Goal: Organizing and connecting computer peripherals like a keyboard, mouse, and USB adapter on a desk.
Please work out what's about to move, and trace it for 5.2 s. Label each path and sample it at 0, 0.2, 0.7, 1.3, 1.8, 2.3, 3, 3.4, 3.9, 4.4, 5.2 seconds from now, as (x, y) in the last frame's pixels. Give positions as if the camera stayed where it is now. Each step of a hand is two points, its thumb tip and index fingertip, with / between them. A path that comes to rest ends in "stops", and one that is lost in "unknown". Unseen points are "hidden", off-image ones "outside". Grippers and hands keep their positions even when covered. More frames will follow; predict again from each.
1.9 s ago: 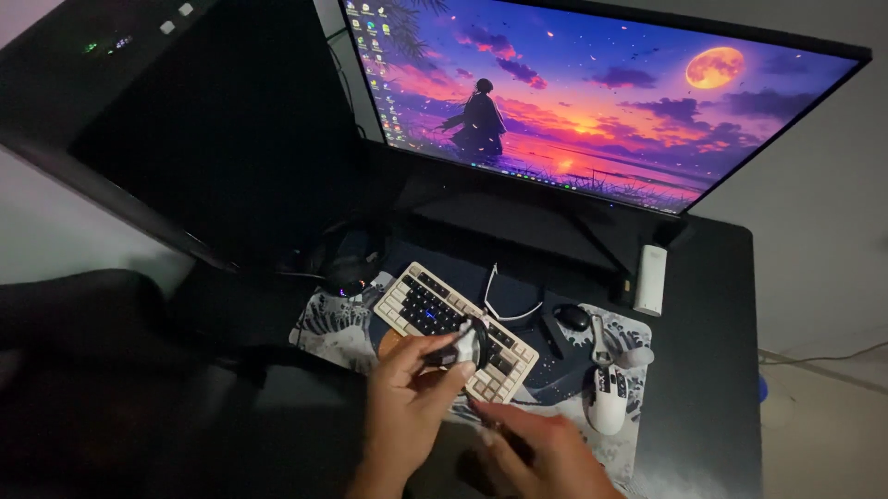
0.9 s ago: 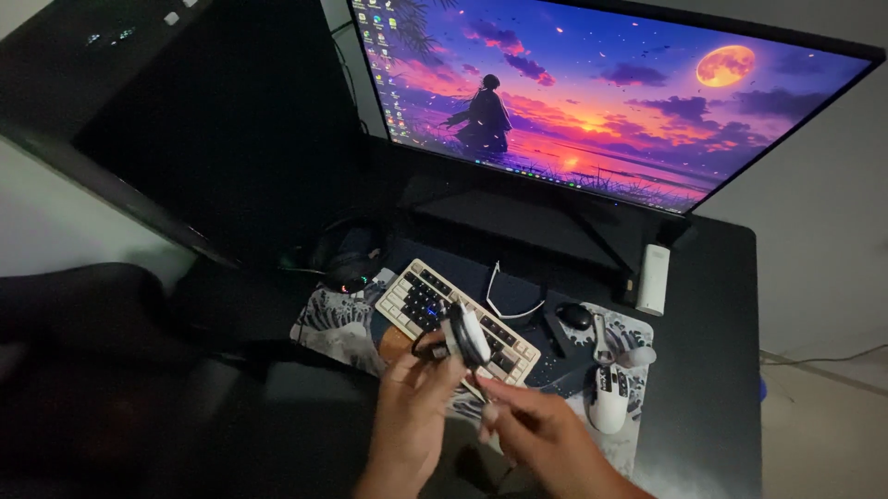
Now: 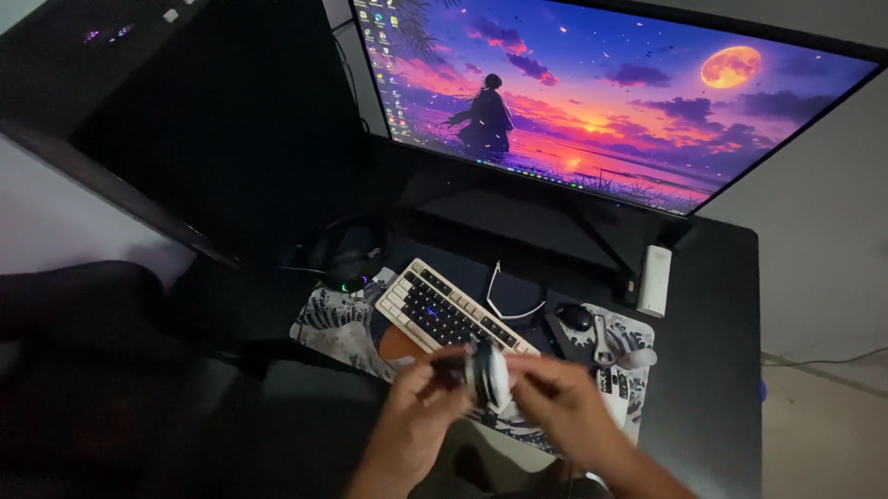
white charger wrapped in black cable: (487, 376) (470, 337) (498, 391) (509, 423) (514, 411) (510, 407) (497, 369) (504, 379) stops
left hand: (467, 393)/(467, 354) (466, 358)/(458, 330) (488, 406)/(498, 373) (499, 422)/(496, 397) (480, 400)/(507, 393) (498, 417)/(508, 395) (488, 376)/(486, 351) (492, 389)/(498, 375) (495, 391)/(504, 372) (501, 385)/(508, 373) (493, 385)/(500, 371)
right hand: (511, 386)/(486, 369) (491, 417)/(479, 397) (543, 387)/(535, 377) (528, 414)/(503, 395) (535, 440)/(515, 420) (543, 415)/(536, 398) (535, 401)/(529, 403) (531, 402)/(527, 402) (523, 408)/(528, 409) (526, 400)/(528, 393) (528, 394)/(522, 395)

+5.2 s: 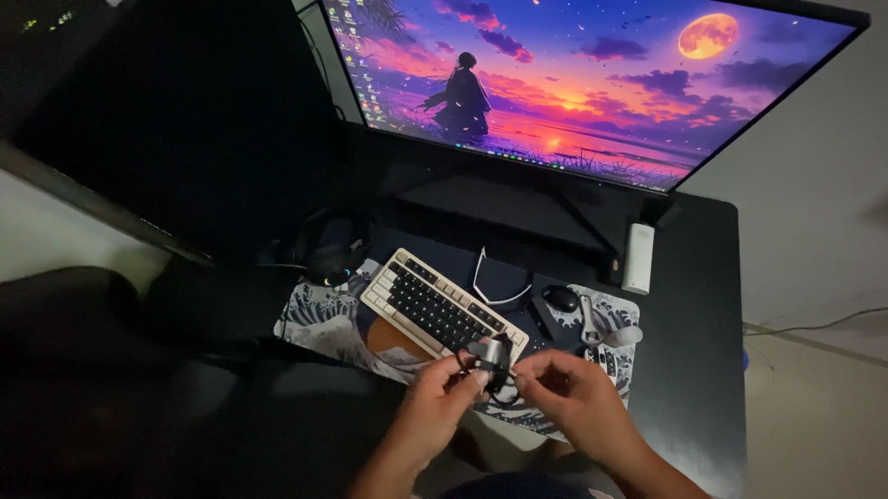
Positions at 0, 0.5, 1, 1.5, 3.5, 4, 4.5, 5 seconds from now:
white charger wrapped in black cable: (493, 362) (508, 404) (538, 418) (654, 381) (699, 320) (750, 295) (750, 295) hidden
left hand: (482, 374)/(489, 358) (514, 409)/(517, 401) (528, 424)/(530, 430) (653, 378)/(649, 367) unknown
right hand: (517, 380)/(511, 382) (504, 408)/(487, 389) (558, 391)/(544, 370) (684, 384)/(678, 389) (694, 324)/(694, 332) (755, 329)/(746, 333) (757, 374)/(749, 377) (687, 369)/(684, 367)

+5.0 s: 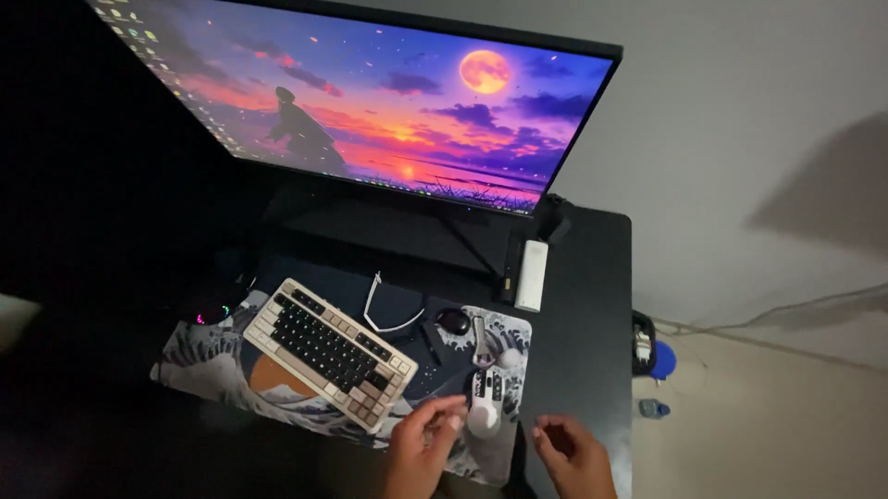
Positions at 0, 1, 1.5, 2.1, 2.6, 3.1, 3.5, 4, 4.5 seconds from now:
small bottle with white cap: (509, 359) (507, 364) (485, 377) (469, 257) (464, 252) (451, 243) stops
black oval earbud case: (452, 322) (452, 322) (452, 322) (452, 322) (452, 322) (452, 322) (460, 336) (479, 299) (471, 282)
left hand: (457, 422)/(464, 401) (440, 421)/(446, 404) (476, 387)/(473, 354) (391, 346)/(400, 320) (381, 340)/(394, 319) (399, 344)/(413, 328) stops
right hand: (537, 433)/(538, 429) (501, 367)/(502, 350) (475, 374)/(478, 359) (446, 252)/(460, 252) (453, 261)/(469, 246) (448, 377)/(457, 353) (425, 340)/(444, 314) (447, 309)/(465, 276) (437, 352)/(445, 342)

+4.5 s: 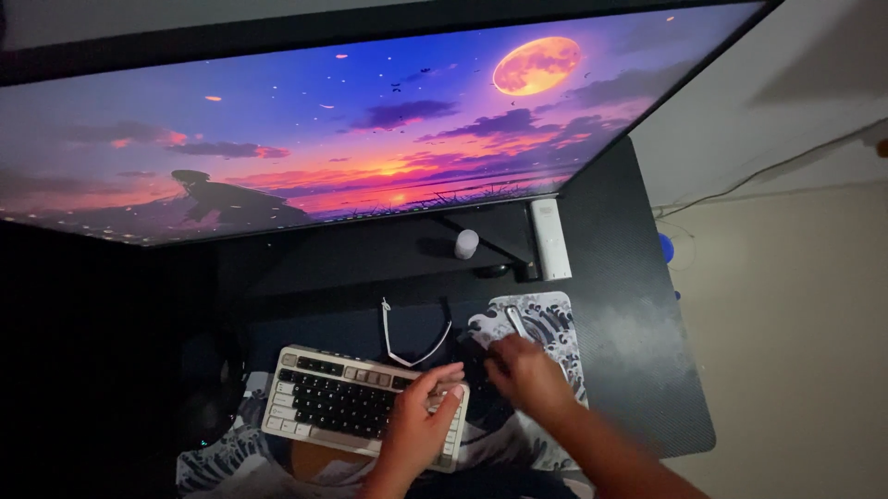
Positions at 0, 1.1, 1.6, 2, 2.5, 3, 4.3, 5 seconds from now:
black rectangular USB adapter: (475, 349) (475, 293) (467, 288) (463, 283) (462, 282) (462, 282) hidden hidden
silver metal opener: (516, 323) (516, 323) (516, 323) (523, 335) (523, 332) (487, 331) (472, 286) (472, 286)
white angular glasses frame: (411, 345) (411, 345) (411, 345) (411, 345) (411, 345) (411, 345) (411, 346) (409, 316)
left hand: (459, 391)/(463, 367) (475, 362)/(474, 345) (483, 328)/(463, 307) (478, 310)/(463, 287) (476, 344)/(472, 321) (476, 400)/(484, 380) (373, 346)/(369, 324) (402, 333)/(393, 315)
right hand: (490, 365)/(492, 350) (486, 312)/(495, 313) (542, 374)/(538, 367) (545, 356)/(547, 342) (539, 343)/(540, 340) (501, 340)/(507, 340) (439, 368)/(442, 352) (431, 340)/(442, 303)

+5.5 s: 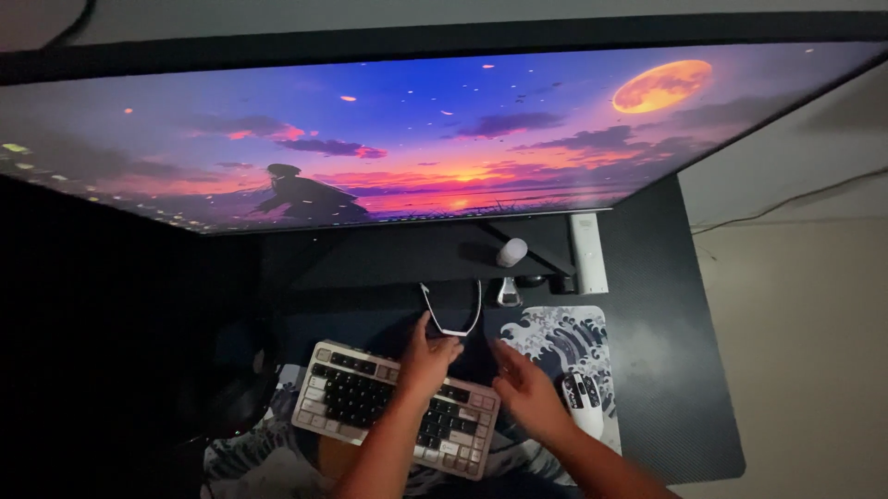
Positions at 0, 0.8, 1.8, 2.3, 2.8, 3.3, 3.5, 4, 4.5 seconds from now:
white angular glasses frame: (452, 317) (473, 287) stops
black curved glasses frame: (476, 355) (476, 355) (444, 349) (419, 318) (415, 308) (424, 295) (424, 288) hidden hidden
left hand: (452, 338)/(430, 313) (465, 313)/(450, 293) (428, 368)/(418, 342) (429, 334)/(407, 316) (416, 332)/(390, 314) (430, 314)/(408, 297) (429, 311)/(408, 289) (491, 400)/(490, 374) (556, 425)/(546, 397)
right hand: (495, 382)/(497, 342) (511, 395)/(511, 360) (468, 346)/(474, 339) (439, 324)/(448, 318) (453, 343)/(462, 328) (493, 386)/(491, 366) (502, 393)/(499, 371) (571, 398)/(563, 389) (623, 414)/(612, 399)

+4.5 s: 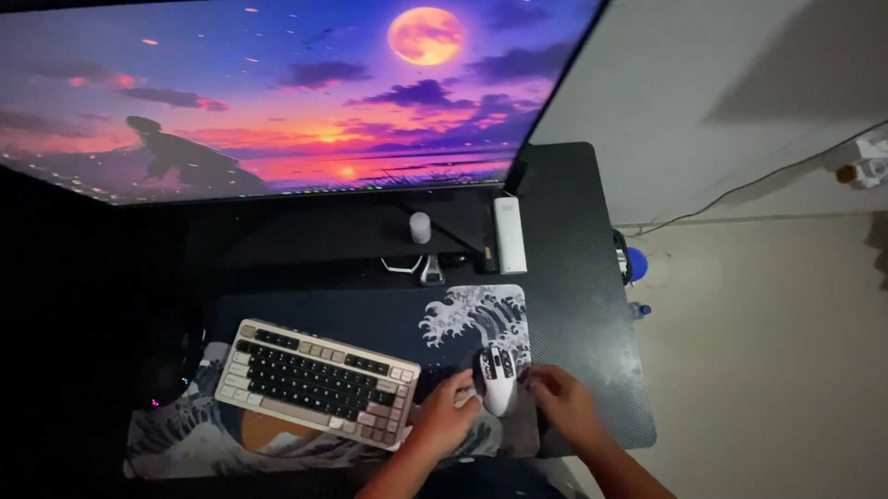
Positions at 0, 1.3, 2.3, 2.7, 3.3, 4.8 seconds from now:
cream and black keyboard: (318, 384) (318, 384) (334, 394) (337, 397) (320, 418) (320, 418)
black gaming headset: (169, 363) (169, 363) (169, 363) (169, 363) (169, 363) (148, 488)
left hand: (476, 399)/(472, 374) (319, 449)/(311, 425) (270, 385)/(264, 366) (282, 401)/(261, 369) outside/(216, 496) outside/(157, 485)
right hand: (535, 384)/(528, 372) (466, 437)/(460, 421) (419, 390)/(417, 385) (418, 387)/(423, 377) (251, 479)/(213, 455) outside/(162, 430)

